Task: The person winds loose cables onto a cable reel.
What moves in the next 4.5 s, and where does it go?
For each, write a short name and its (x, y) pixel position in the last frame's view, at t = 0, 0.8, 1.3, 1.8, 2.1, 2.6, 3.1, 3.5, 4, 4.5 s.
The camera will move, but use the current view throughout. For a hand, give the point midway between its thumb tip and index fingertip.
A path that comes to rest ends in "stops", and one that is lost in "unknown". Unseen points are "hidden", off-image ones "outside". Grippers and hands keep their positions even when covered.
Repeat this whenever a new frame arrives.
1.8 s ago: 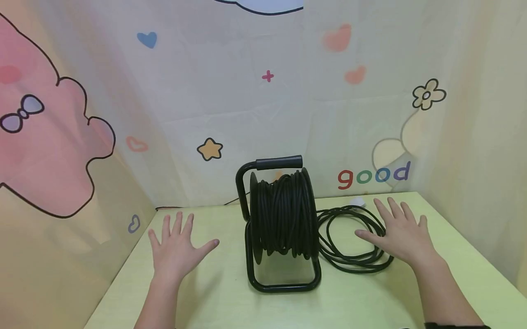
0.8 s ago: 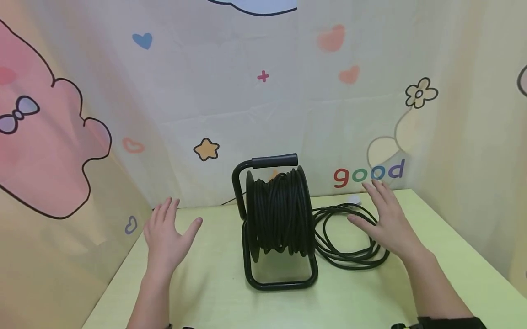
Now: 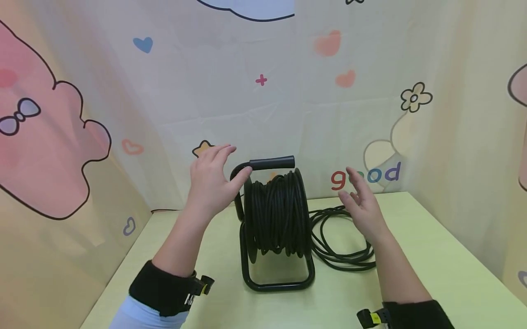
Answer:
black cable reel: (276, 221) (277, 222) (277, 222) (265, 225) (257, 226) (252, 227) (252, 227) (251, 227) (242, 229) (232, 229)
left hand: (248, 160) (294, 159) (292, 162) (284, 169) (275, 173) (268, 173) (268, 167) (260, 172) (246, 177) (236, 181)
right hand: (342, 179) (332, 185) (328, 188) (321, 191) (317, 193) (317, 193) (324, 189) (320, 192) (309, 197) (298, 201)

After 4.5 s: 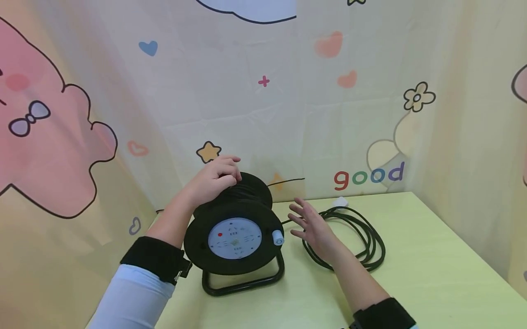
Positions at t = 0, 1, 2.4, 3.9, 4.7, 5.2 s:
black cable with white plug: (348, 238) (348, 238) (357, 240) (384, 239) stops
left hand: (239, 181) (246, 172) (237, 167) (239, 161) (269, 216) (276, 234)
right hand: (301, 200) (303, 189) (323, 244) (389, 249) (296, 215) (279, 226)

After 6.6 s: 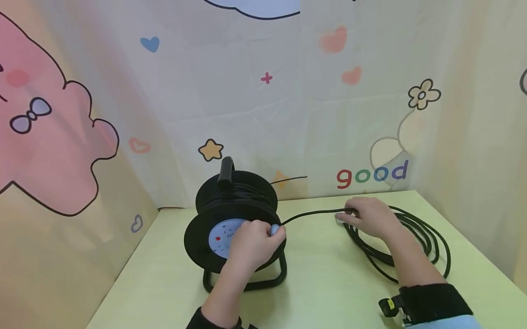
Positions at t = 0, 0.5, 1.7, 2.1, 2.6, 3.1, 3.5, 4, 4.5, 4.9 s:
black cable with white plug: (394, 239) (396, 243) (392, 245) (389, 246) (389, 245) (387, 244) (389, 245) (383, 242) stops
left hand: (276, 233) (276, 232) (276, 263) (267, 267) (253, 273) (248, 274) (249, 273) (248, 273) (247, 273) (242, 272)
right hand: (342, 216) (352, 214) (317, 220) (308, 220) (295, 225) (293, 226) (317, 219) (354, 208) (367, 207) (362, 206)

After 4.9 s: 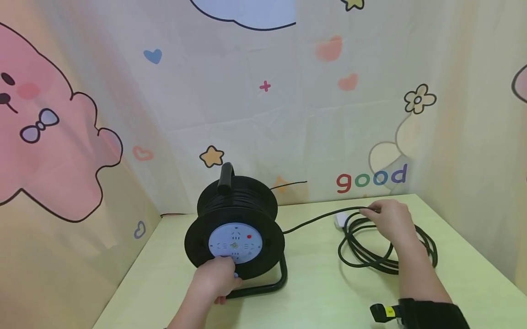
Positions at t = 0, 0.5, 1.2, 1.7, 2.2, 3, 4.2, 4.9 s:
left hand: (242, 276) (223, 272) (200, 256) (207, 236) (209, 235) (205, 237) (205, 236) (209, 233)
right hand: (361, 209) (340, 211) (310, 212) (291, 219) (289, 220) (322, 222) (369, 206) (364, 202)

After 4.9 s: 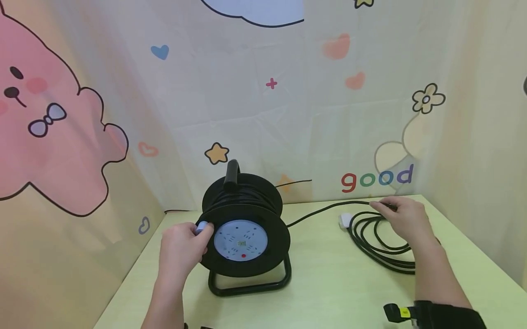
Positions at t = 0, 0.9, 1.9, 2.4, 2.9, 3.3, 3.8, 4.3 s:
left hand: (215, 230) (245, 218) (285, 238) (286, 238) (285, 237) (284, 236) (284, 238) (285, 246)
right hand: (370, 202) (342, 204) (304, 221) (312, 223) (353, 206) (378, 206) (374, 204) (358, 209)

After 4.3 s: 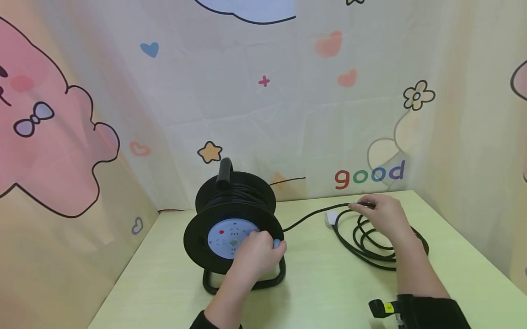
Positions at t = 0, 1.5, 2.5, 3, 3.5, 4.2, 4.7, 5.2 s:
left hand: (278, 243) (260, 267) (262, 268) (262, 268) (263, 268) (262, 268) (256, 269) (236, 270)
right hand: (350, 205) (311, 211) (375, 212) (388, 203) (391, 194) (389, 194) (380, 194) (362, 195)

